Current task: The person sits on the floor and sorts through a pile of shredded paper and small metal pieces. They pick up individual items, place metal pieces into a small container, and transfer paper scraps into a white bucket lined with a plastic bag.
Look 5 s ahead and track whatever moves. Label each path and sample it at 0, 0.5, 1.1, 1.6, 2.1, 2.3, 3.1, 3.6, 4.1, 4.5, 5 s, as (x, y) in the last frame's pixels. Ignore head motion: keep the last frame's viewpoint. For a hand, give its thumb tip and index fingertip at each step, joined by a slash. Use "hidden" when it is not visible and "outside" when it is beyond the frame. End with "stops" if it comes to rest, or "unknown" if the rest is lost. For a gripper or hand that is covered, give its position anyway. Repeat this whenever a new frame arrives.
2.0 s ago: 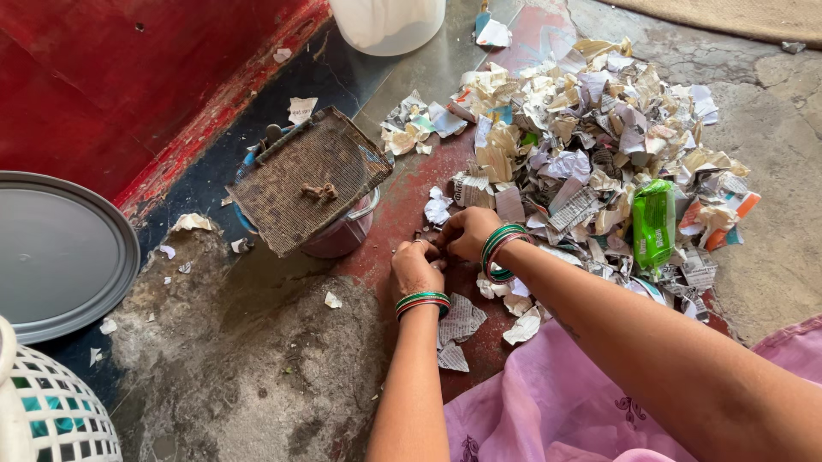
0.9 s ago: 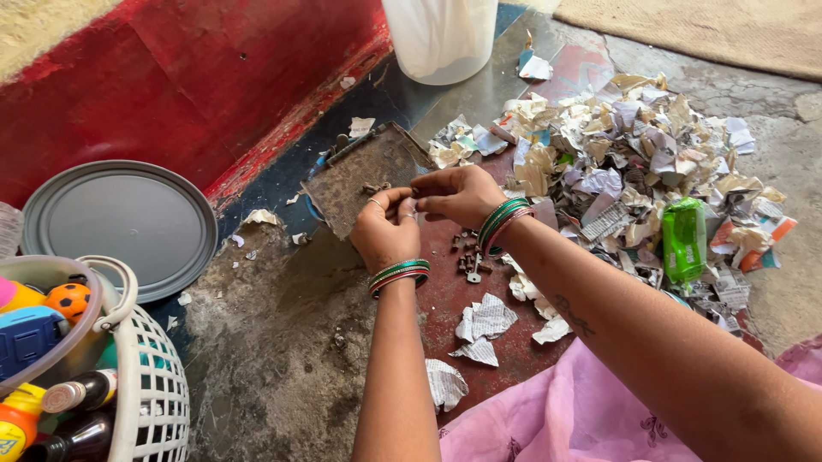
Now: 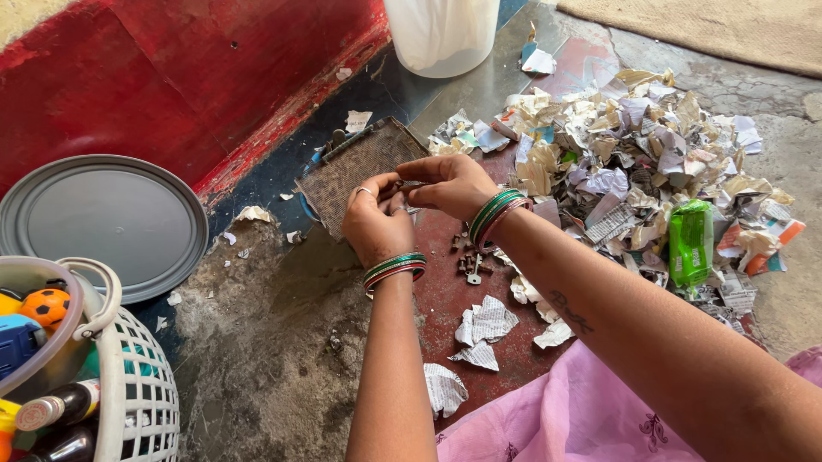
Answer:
left hand: (397, 195)/(394, 177) (443, 207)/(441, 192) (477, 262)/(473, 251) (479, 254)/(475, 244) (430, 202)/(425, 195) (395, 198)/(387, 189) (381, 218)/(377, 189) (426, 196)/(425, 183) (462, 247)/(461, 237) (455, 274)/(457, 252) (459, 252)/(450, 245)
right hand: (413, 196)/(399, 169) (450, 211)/(440, 196) (501, 264)/(496, 256) (485, 263)/(491, 250) (437, 205)/(435, 195) (410, 209)/(401, 194) (394, 213)/(383, 193) (432, 198)/(428, 193) (475, 249)/(469, 241) (480, 252)/(464, 244) (461, 250)/(456, 239)

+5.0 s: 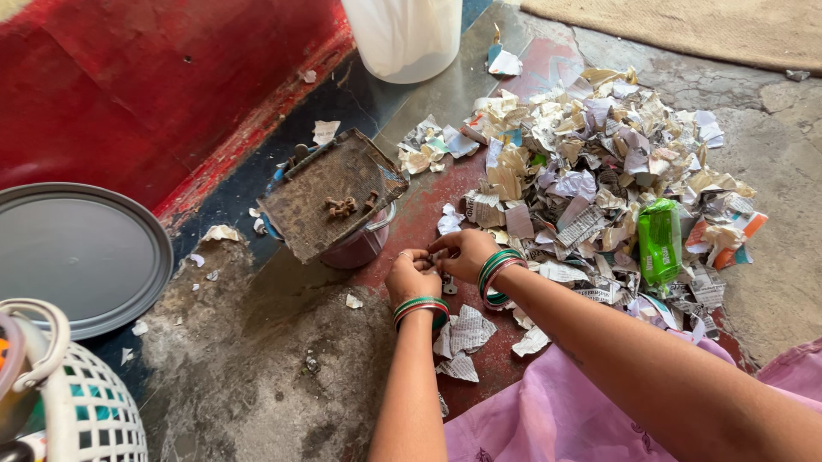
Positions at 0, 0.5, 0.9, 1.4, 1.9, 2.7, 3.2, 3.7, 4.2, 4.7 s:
left hand: (437, 264)/(428, 257) (418, 249)/(410, 241) (375, 238)/(370, 222) (343, 236)/(343, 213) (387, 227)/(392, 210) (443, 272)/(441, 254) (440, 283)/(434, 266) (435, 255)/(431, 250) (390, 238)/(381, 226) (345, 228)/(333, 221)
right hand: (439, 262)/(434, 251) (419, 244)/(423, 236) (380, 226)/(377, 218) (361, 229)/(355, 214) (398, 219)/(394, 211) (461, 262)/(450, 258) (449, 274)/(444, 261) (443, 251)/(438, 250) (402, 235)/(398, 231) (366, 225)/(359, 208)

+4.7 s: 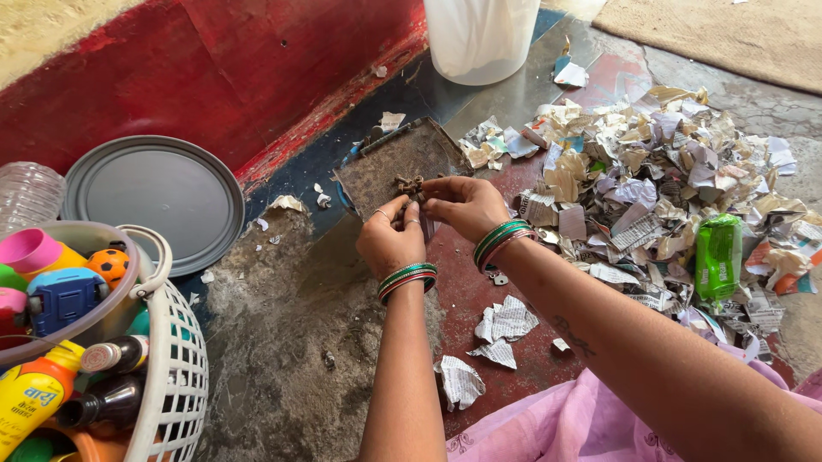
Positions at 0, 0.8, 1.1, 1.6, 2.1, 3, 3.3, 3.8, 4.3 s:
small silver key: (498, 276) (498, 276) (498, 276) (498, 276) hidden hidden hidden (433, 186) (430, 190)
left hand: (414, 201)/(402, 194) (410, 205)/(405, 189) (464, 218)/(465, 210) (483, 258)/(481, 252) (487, 279)/(484, 272) (482, 280)/(481, 267) (462, 235)/(460, 227) (412, 195)/(409, 180) (413, 194)/(416, 186)
right hand: (430, 203)/(424, 187) (443, 203)/(435, 189) (469, 210)/(462, 206) (498, 248)/(493, 244) (498, 268)/(492, 266) (485, 264)/(486, 260) (474, 213)/(473, 210) (449, 185)/(437, 170) (446, 187)/(433, 168)

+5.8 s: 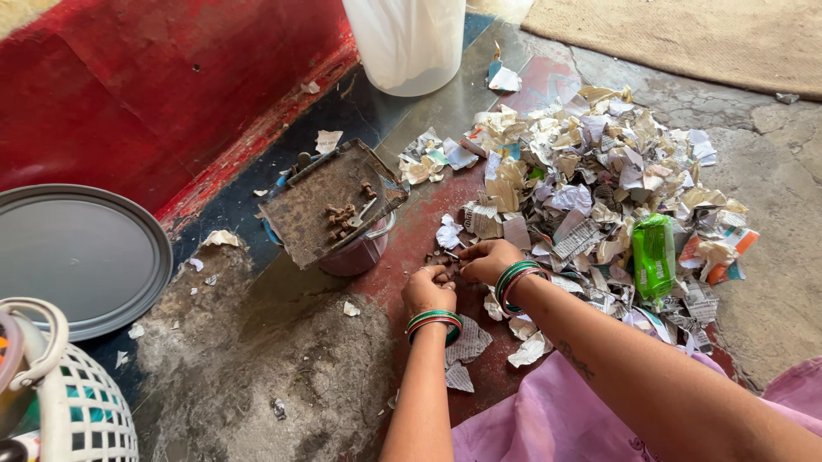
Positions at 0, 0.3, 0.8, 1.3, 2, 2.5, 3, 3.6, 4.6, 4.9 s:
left hand: (445, 284)/(442, 267) (439, 274)/(437, 266) (397, 246)/(398, 239) (353, 230)/(345, 212) (390, 232)/(386, 212) (439, 262)/(435, 242) (448, 280)/(440, 258) (424, 255)/(424, 251) (360, 229)/(362, 210) (345, 226)/(345, 212)
right hand: (465, 271)/(462, 257) (448, 254)/(445, 248) (408, 232)/(407, 234) (382, 211)/(373, 200) (411, 210)/(400, 204) (453, 239)/(447, 238) (464, 255)/(454, 251) (437, 249)/(433, 242) (389, 184)/(384, 232) (373, 198)/(376, 231)

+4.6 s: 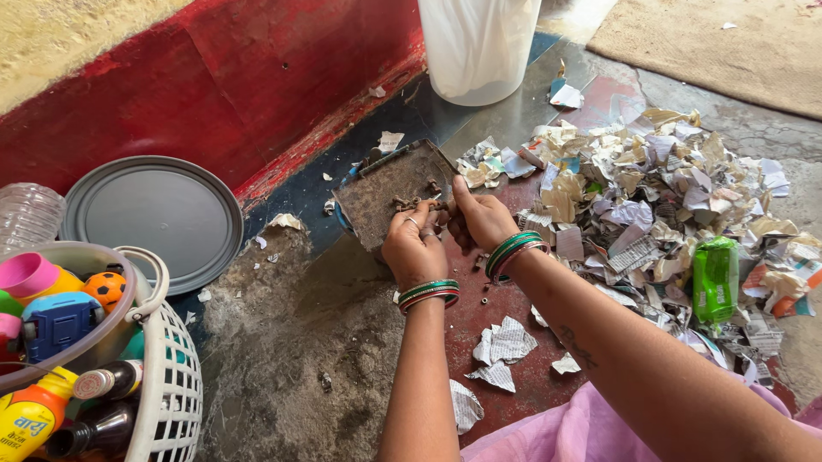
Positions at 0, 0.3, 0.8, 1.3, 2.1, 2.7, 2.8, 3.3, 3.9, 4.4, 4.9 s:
left hand: (427, 217)/(431, 199) (414, 213)/(415, 199) (416, 215)/(409, 197) (470, 241)/(472, 228) (474, 276)/(471, 250) (479, 247)/(473, 243) (479, 245)/(476, 246) (451, 223)/(447, 212) (393, 223)/(384, 209) (441, 211)/(442, 202) (499, 289)/(494, 281)
right hand: (458, 178)/(447, 222) (440, 190)/(437, 222) (453, 188)/(443, 213) (483, 208)/(478, 226) (487, 252)/(480, 248) (486, 238)/(485, 240) (484, 233)/(485, 240) (459, 209)/(459, 218) (432, 209)/(418, 202) (474, 211)/(462, 209) (551, 292)/(554, 288)

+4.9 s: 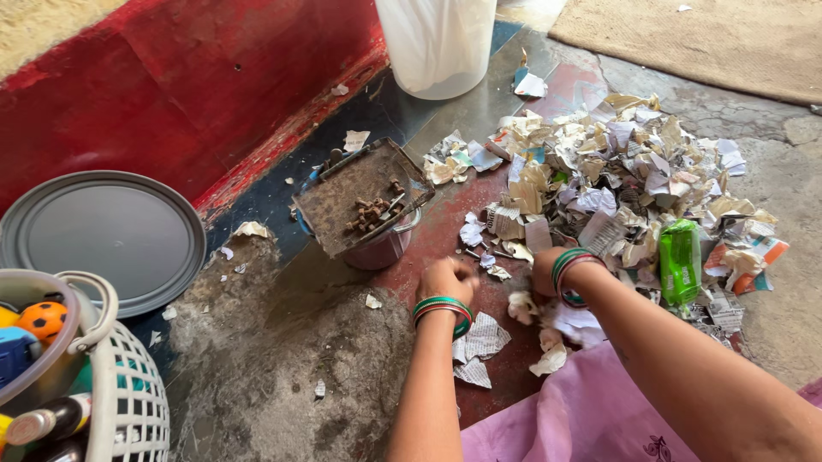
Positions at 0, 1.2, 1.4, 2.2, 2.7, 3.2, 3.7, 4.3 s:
flat double-ended wrench: hidden hidden hidden (365, 182) (352, 200) stops
left hand: (476, 283)/(471, 276) (467, 272)/(460, 257) (463, 256)/(460, 245) (343, 206)/(344, 202) (329, 208)/(322, 201) (328, 204)/(320, 196) (426, 214)/(424, 211) (455, 283)/(452, 277)
right hand: (530, 282)/(534, 278) (509, 272)/(515, 253) (489, 243)/(487, 230) (411, 184)/(404, 162) (409, 193)/(403, 172) (412, 194)/(404, 173) (435, 209)/(427, 203) (472, 269)/(465, 261)

